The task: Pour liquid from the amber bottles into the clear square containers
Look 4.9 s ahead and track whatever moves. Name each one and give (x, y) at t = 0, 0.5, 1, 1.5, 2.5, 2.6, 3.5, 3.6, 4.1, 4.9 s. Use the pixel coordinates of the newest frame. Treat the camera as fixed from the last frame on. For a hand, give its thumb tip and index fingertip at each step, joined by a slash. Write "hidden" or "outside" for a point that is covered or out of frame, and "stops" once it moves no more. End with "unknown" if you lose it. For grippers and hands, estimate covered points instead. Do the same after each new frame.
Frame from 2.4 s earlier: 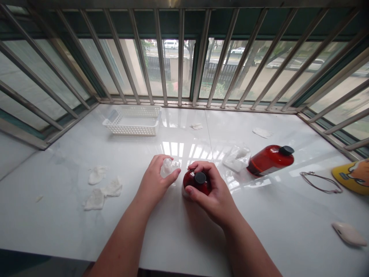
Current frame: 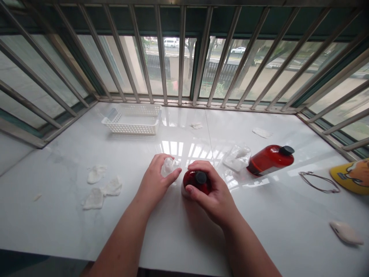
amber bottle: (194, 184) (193, 184) (202, 185) (204, 187) (194, 185) stops
black bottle cap: (201, 178) (201, 178) (201, 179) (198, 179) (142, 162) stops
left hand: (178, 168)/(174, 161) (174, 185)/(163, 150) (193, 183)/(202, 171) (200, 183)/(205, 175) (147, 162)/(147, 159) (152, 159)/(153, 153) (176, 175)/(168, 163) (177, 175)/(171, 161) (177, 175)/(167, 162) (170, 168)/(168, 160)
right hand: (188, 188)/(192, 173) (187, 188)/(193, 177) (186, 188)/(199, 167) (183, 193)/(197, 169) stops

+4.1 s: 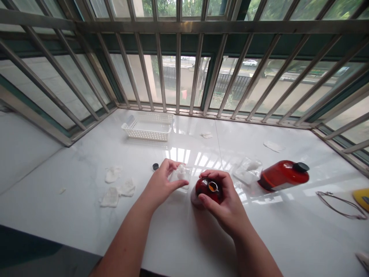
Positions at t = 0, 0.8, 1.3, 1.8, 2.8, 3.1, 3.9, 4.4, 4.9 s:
amber bottle: (205, 192) (206, 192) (204, 193) (207, 193) (209, 187) (211, 187) (211, 187) (209, 185) (202, 181)
clear square container: (181, 180) (181, 180) (181, 180) (181, 180) (180, 179) (176, 173) (224, 225) (266, 183) (243, 174)
white pump dispenser top with tube: (181, 172) (176, 170) (148, 161) (138, 170) (128, 173) stops
left hand: (189, 182)/(179, 168) (184, 174)/(181, 166) (152, 163)/(152, 154) (142, 171)/(145, 161) (189, 193)/(181, 170) (189, 185)/(173, 160) outside/(226, 188) (218, 204)/(208, 168) (218, 197)/(201, 167)
right hand: (200, 194)/(209, 179) (201, 194)/(209, 179) (201, 195)/(209, 179) (201, 193)/(210, 179) (206, 194)/(215, 171) (217, 208)/(220, 169) (236, 203)/(212, 187) (286, 177)/(270, 168) (250, 172)/(253, 165)

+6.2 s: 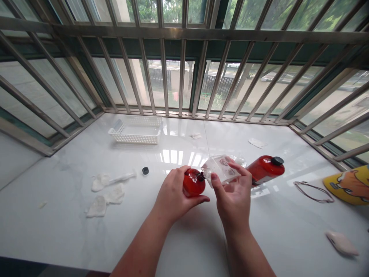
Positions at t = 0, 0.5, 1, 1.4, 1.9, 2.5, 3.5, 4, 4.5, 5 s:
right hand: (214, 173)/(228, 165) (214, 174)/(229, 166) (212, 176)/(229, 166) (211, 176)/(229, 167) (209, 178)/(228, 166) stops

